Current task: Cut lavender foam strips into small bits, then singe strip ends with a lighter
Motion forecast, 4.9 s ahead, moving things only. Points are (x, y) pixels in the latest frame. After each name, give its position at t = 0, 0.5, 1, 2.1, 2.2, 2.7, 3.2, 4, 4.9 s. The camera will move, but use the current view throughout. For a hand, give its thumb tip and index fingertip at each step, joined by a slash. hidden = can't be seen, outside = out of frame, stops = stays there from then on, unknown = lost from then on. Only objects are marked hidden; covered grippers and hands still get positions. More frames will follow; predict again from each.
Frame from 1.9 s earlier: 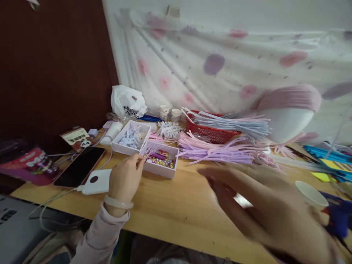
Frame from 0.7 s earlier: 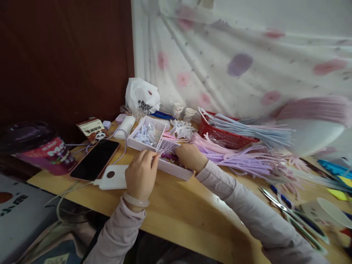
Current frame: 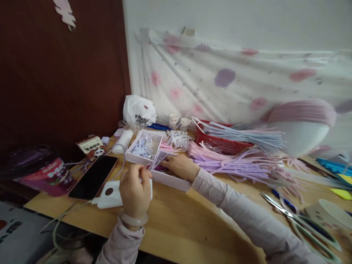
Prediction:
purple lighter: (161, 168) (177, 163) (222, 171) (237, 179) (236, 180) (239, 178) (239, 178) (250, 176) (243, 179)
bunch of thin lavender strips: (156, 161) (157, 163) (166, 178) (156, 175) (156, 175) (156, 174) (157, 174) (159, 171) (170, 177)
left hand: (145, 168)/(146, 172) (151, 174)/(152, 172) (214, 163)/(212, 163) (227, 168)/(226, 168) (227, 169)/(226, 168) (227, 171)/(226, 170) (227, 172)/(227, 171) (227, 172)/(225, 170) (231, 161)/(239, 153)
right hand: (167, 167)/(162, 165) (180, 165)/(182, 163) (239, 184)/(232, 178) (251, 175)/(247, 189) (251, 173)/(248, 188) (254, 173)/(251, 188) (255, 173)/(251, 188) (269, 171)/(262, 186) (245, 181)/(251, 193)

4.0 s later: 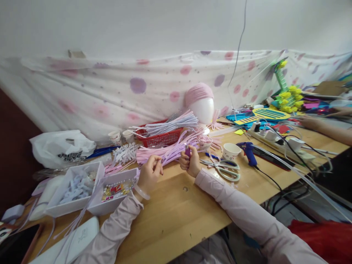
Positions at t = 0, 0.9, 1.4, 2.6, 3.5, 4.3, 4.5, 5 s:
purple lighter: (188, 153) (182, 158) (183, 154) (189, 152) (187, 148) (189, 152) stops
bunch of thin lavender strips: (87, 205) (84, 208) (83, 195) (94, 188) (90, 194) stops
left hand: (161, 162)/(161, 161) (151, 154)/(155, 144) (147, 158)/(146, 167) (147, 155)/(150, 156) stops
right hand: (188, 144)/(189, 157) (172, 162)/(182, 167) (180, 151)/(184, 160) (187, 145)/(190, 157) (180, 147)/(183, 153) (186, 145)/(190, 156) stops

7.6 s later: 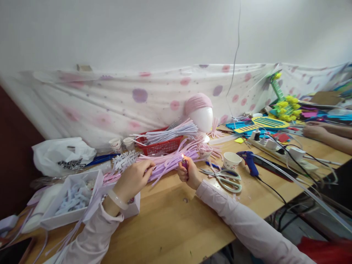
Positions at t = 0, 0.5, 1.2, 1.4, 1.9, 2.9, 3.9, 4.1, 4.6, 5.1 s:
purple lighter: (185, 165) (182, 169) (176, 171) (176, 172) (178, 166) (176, 174) (177, 168) (182, 165) (186, 163) (185, 164)
bunch of thin lavender strips: (88, 210) (90, 208) (86, 211) (87, 210) (94, 200) (83, 216) (84, 218) (82, 221) (85, 218) (85, 218)
left hand: (152, 169)/(155, 169) (151, 168)/(155, 169) (152, 168)/(156, 169) (151, 167)/(155, 168) (158, 170)/(161, 170) (151, 163)/(153, 163) (150, 163)/(153, 163) (152, 165)/(154, 165) (158, 169)/(161, 170) (160, 170)/(162, 170)
right hand: (182, 156)/(186, 169) (179, 158)/(184, 172) (166, 174)/(171, 177) (166, 173)/(173, 178) (167, 167)/(166, 167) (167, 174)/(172, 178) (176, 158)/(174, 164) (180, 155)/(180, 169) (185, 156)/(188, 167) (183, 156)/(186, 168)

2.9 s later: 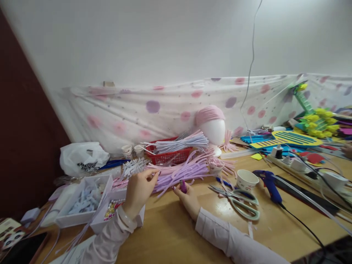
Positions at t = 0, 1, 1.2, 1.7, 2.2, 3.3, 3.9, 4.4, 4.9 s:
purple lighter: (183, 188) (185, 182) (190, 179) (194, 178) (193, 178) (186, 186) (194, 179) (190, 184) (185, 188)
left hand: (158, 174)/(160, 173) (157, 173)/(160, 174) (158, 175)/(161, 176) (164, 180)/(167, 182) (166, 182)/(168, 182) (168, 185)/(170, 185) stops
right hand: (173, 187)/(179, 192) (184, 171)/(181, 177) (188, 168)/(187, 183) (193, 169)/(196, 182) (191, 170)/(194, 183) (182, 176)/(186, 190) (192, 170)/(195, 183) (187, 174)/(190, 188) (182, 179)/(185, 193)

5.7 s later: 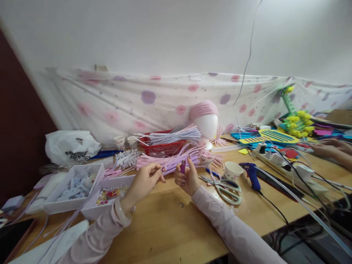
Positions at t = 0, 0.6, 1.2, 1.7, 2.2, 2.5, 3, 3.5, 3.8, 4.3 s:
purple lighter: (183, 169) (178, 173) (178, 171) (184, 166) (188, 162) (184, 166) (182, 170) (184, 169) (185, 169) (181, 171)
left hand: (163, 170)/(163, 174) (165, 170)/(165, 174) (168, 173)/(167, 177) (164, 173)/(162, 177) (164, 167)/(161, 171) (158, 160)/(160, 164) (163, 165)/(166, 167) (165, 168)/(168, 171) stops
right hand: (186, 158)/(181, 171) (167, 175)/(165, 173) (168, 174)/(167, 175) (176, 166)/(179, 168) (181, 164)/(183, 164) (184, 157)/(185, 172) (181, 161)/(184, 175) (183, 162)/(186, 173) (183, 161)/(187, 172) (179, 163)/(182, 176)

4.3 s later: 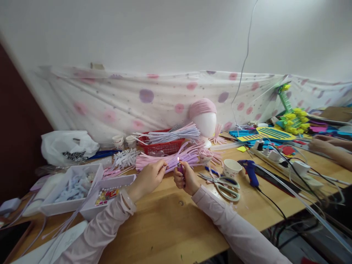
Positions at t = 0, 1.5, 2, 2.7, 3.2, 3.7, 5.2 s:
purple lighter: (180, 169) (183, 169) (173, 177) (177, 176) (183, 169) (178, 172) (174, 177)
left hand: (165, 168)/(168, 170) (166, 169)/(168, 172) (166, 170)/(167, 172) (161, 164)/(165, 163) (161, 165)/(164, 168) (164, 167)/(167, 172) (157, 162)/(160, 163)
right hand: (178, 162)/(182, 174) (182, 161)/(184, 174) (172, 167)/(175, 183) (176, 163)/(172, 175) (182, 163)/(185, 175) (177, 165)/(180, 179) (174, 165)/(175, 182)

